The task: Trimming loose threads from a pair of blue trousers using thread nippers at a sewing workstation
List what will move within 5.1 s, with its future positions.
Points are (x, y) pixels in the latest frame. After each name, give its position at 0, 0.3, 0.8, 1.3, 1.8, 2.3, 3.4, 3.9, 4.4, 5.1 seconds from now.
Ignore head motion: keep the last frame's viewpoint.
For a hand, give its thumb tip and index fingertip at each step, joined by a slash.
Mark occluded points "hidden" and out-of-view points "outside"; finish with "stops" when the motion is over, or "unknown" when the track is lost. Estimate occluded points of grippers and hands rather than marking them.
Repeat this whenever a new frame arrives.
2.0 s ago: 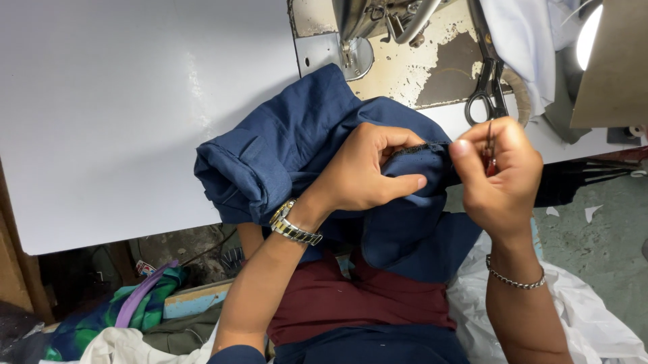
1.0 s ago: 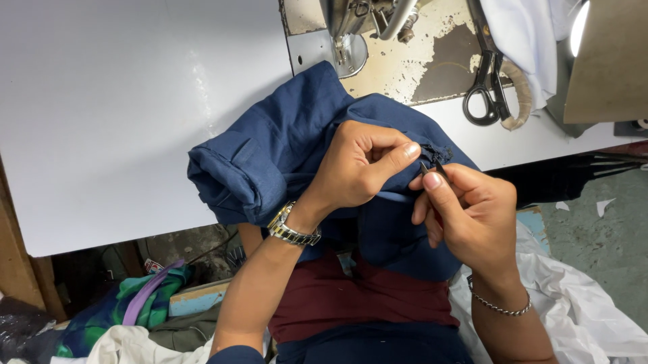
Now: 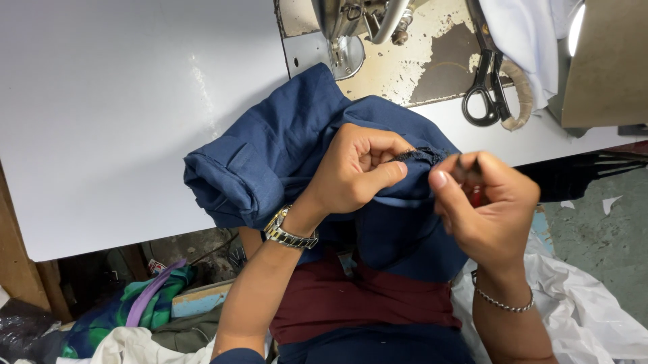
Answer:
red thread nippers: (472, 184) (473, 173) (477, 175) (459, 162) (467, 160) (468, 151) (447, 177) stops
left hand: (409, 166)/(411, 177) (416, 169)/(422, 170) (420, 166)/(422, 161) (416, 163)/(423, 162) (409, 171)/(423, 162) (422, 167)/(436, 151) (416, 165)/(432, 152) (417, 165)/(432, 152) (416, 166)/(430, 147) (415, 166)/(430, 147)
right hand: (435, 166)/(457, 194) (429, 161)/(441, 161) (422, 173)/(446, 146) (436, 150)/(431, 158) (422, 157)/(429, 147) (436, 138)/(432, 151) (431, 173)/(421, 193) stops

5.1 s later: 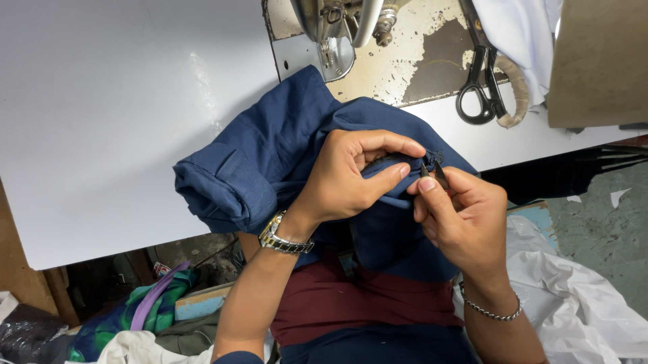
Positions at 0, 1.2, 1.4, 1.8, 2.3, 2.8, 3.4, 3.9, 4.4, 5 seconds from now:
blue trousers: (297, 158) (296, 156) (297, 157) (298, 156) (297, 156) (297, 157) (296, 156) (295, 156) (289, 152) (294, 132)
red thread nippers: (439, 179) (457, 161) (459, 163) (442, 187) (433, 186) (433, 185) (433, 187) (431, 189) (438, 143) (435, 129)
left hand: (406, 168)/(421, 149) (406, 166)/(419, 162) (405, 163)/(420, 158) (412, 169)/(419, 153) (410, 171)/(419, 149) (409, 170)/(419, 148) (409, 169)/(420, 146) (409, 168)/(420, 147) (413, 116)/(427, 90) (413, 107)/(420, 90)
right hand: (425, 176)/(413, 192) (430, 161)/(428, 162) (434, 159)/(428, 164) (427, 188)/(412, 205) (418, 185)/(406, 198) (415, 182)/(405, 198) (410, 175)/(403, 206) (411, 177)/(402, 202) (421, 133)/(407, 161) (420, 128)/(403, 144)

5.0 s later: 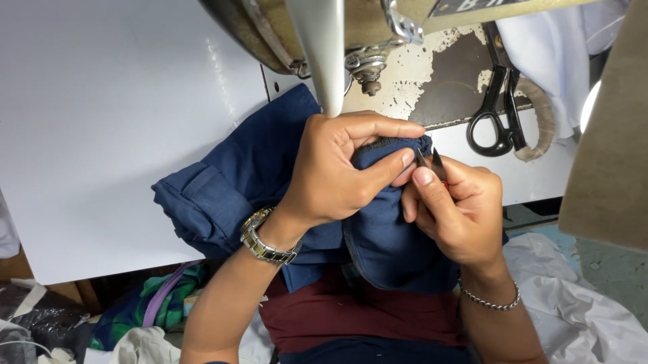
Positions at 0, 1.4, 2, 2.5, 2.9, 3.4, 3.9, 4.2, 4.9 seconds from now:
red thread nippers: (437, 172) (459, 199) (452, 171) (428, 158) (483, 185) (473, 178) (482, 186) (445, 186) (440, 174)
left hand: (411, 151)/(419, 133) (416, 156)/(423, 139) (414, 160)/(421, 142) (399, 152)/(409, 143) (405, 158)/(418, 140) (409, 160)/(424, 147) (415, 164)/(422, 145) (416, 168)/(424, 148) (416, 169)/(425, 149)
right hand: (420, 170)/(401, 184) (426, 171)/(423, 183) (431, 148)/(434, 156) (414, 150)/(432, 172) (437, 165)/(438, 163) (427, 158)/(433, 157) (438, 164)/(456, 161) (439, 180)/(418, 194) (432, 173)/(412, 191)

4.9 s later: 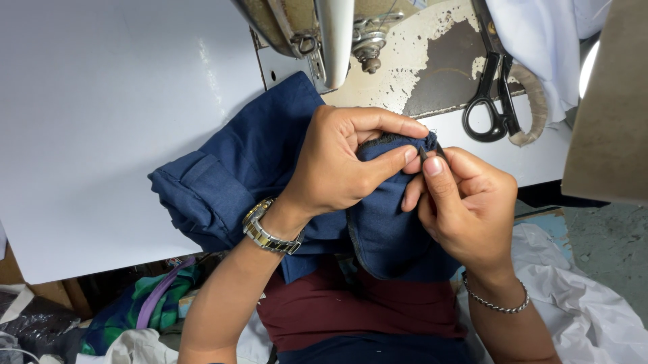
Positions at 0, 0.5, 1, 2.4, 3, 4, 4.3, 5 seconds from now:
blue trousers: (278, 167) (278, 167) (279, 167) (279, 169) (282, 173) (277, 174) (276, 175) (291, 173)
red thread nippers: (437, 157) (437, 157) (438, 159) (462, 170) (453, 141) (468, 170) (470, 173) (480, 208)
left hand: (415, 151)/(424, 131) (413, 150)/(424, 133) (415, 151)/(423, 131) (419, 150)/(425, 132) (417, 149)/(424, 136) (412, 158)/(423, 133) (414, 163)/(422, 129) (401, 215)/(404, 210)
right hand: (430, 155)/(410, 175) (428, 155)/(410, 179) (428, 156)/(409, 189) (443, 139)/(439, 145) (420, 147)/(433, 169) (425, 147)/(427, 142) (422, 162)/(426, 125) (415, 221)/(442, 196)

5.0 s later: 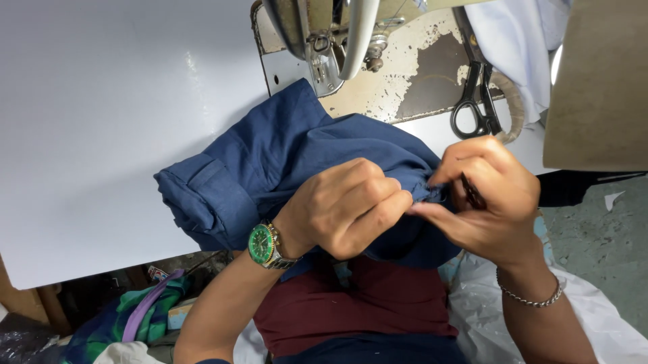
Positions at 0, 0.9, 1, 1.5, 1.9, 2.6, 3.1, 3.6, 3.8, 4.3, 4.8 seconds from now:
red thread nippers: (472, 194) (472, 212) (471, 208) (470, 189) (467, 186) (463, 231) (499, 201) (499, 206) (498, 202) (461, 208) (445, 226)
left hand: (403, 198)/(404, 195) (405, 192)/(410, 190) (402, 190)/(407, 188) (406, 188)/(411, 184) (411, 190)/(423, 188) (398, 185)/(419, 194) (409, 187)/(418, 191) (410, 189)/(418, 195) (408, 188)/(418, 195) (403, 186)/(421, 187) (390, 165)/(390, 169)
right hand: (413, 207)/(436, 186) (418, 190)/(426, 183) (423, 187)/(432, 193) (415, 180)/(428, 196) (430, 177)/(439, 194) (456, 189)/(435, 202) (471, 189)/(457, 191) (453, 195)/(470, 218) (448, 194)/(454, 204) (422, 198)/(425, 197) (425, 191)/(427, 187)

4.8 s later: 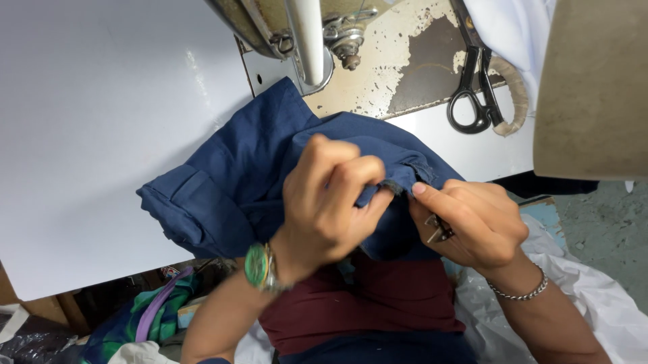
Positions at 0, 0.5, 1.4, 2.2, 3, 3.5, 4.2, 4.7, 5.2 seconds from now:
blue trousers: (273, 170) (296, 182) (291, 181) (302, 188) (296, 190) (293, 192) (296, 192) (290, 190) (289, 183)
red thread nippers: (439, 229) (441, 245) (438, 222) (459, 194) (446, 193) (468, 150) (553, 175) (464, 210) (452, 211)
left hand: (376, 168)/(375, 173) (394, 191)/(386, 227) (394, 185)/(385, 225) (415, 188)/(415, 203) (413, 184)/(409, 195) (413, 179)/(411, 197) (402, 178)/(403, 196) (407, 186)/(397, 193) (399, 172)/(390, 157)
right hand: (418, 191)/(420, 187) (416, 199)/(415, 200) (415, 186)/(416, 196) (437, 186)/(438, 196) (442, 160)/(424, 164) (436, 158)/(428, 165) (524, 196)/(526, 210) (430, 175)/(416, 173) (424, 175)/(416, 176)

